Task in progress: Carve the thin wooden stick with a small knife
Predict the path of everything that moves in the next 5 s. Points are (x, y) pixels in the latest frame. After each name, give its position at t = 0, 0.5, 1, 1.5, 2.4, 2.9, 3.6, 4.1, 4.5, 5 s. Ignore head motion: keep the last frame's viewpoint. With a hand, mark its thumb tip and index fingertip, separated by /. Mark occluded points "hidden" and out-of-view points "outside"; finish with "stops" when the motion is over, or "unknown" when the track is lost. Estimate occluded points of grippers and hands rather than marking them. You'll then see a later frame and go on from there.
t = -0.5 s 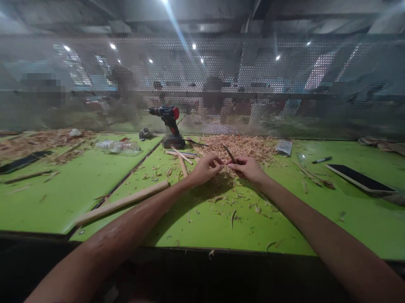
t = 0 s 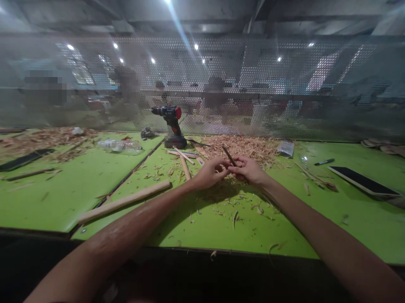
left hand: (232, 170)/(231, 169) (226, 167)/(226, 169) (229, 167)/(227, 169) (225, 170)/(224, 171) (228, 167)/(227, 170) (227, 168)/(223, 169) stops
right hand: (226, 170)/(228, 163) (226, 168)/(230, 168) (226, 168)/(230, 168) (223, 170)/(227, 172) (226, 168)/(229, 168) (224, 168)/(227, 169) stops

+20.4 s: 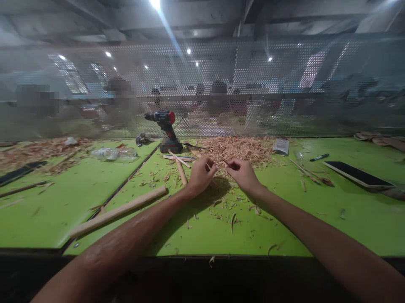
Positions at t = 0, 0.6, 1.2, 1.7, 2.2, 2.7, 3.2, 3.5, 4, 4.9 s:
small knife with a dark narrow blade: (226, 163) (224, 159) (227, 158) (227, 158) (231, 154) (228, 157) (229, 155) stops
thin short wooden stick: (213, 167) (213, 168) (212, 169) (211, 170) (211, 170) (217, 167) (218, 169) (219, 169) stops
left hand: (214, 165)/(213, 168) (214, 166)/(214, 168) (215, 165)/(217, 166) (213, 164)/(215, 167) (215, 163)/(216, 166) (225, 164)/(222, 165) (224, 167)/(223, 170) (223, 169)/(223, 171) (225, 170)/(224, 174) (228, 168)/(224, 174)
right hand: (223, 167)/(226, 170) (223, 166)/(225, 169) (223, 163)/(230, 168) (223, 164)/(227, 168) (226, 159)/(232, 165) (222, 165)/(227, 167) (223, 161)/(229, 166) (223, 162)/(228, 166) stops

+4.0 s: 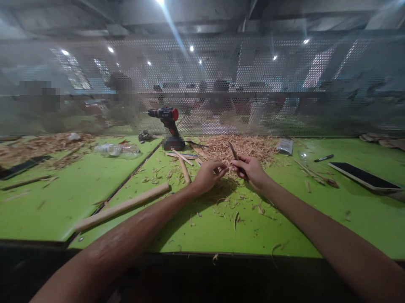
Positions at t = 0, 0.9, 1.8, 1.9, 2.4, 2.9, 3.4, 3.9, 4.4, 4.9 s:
small knife with a dark narrow blade: (234, 151) (233, 153) (233, 152) (234, 153) (233, 159) (232, 161) (231, 161) (228, 161) (226, 161) (224, 161)

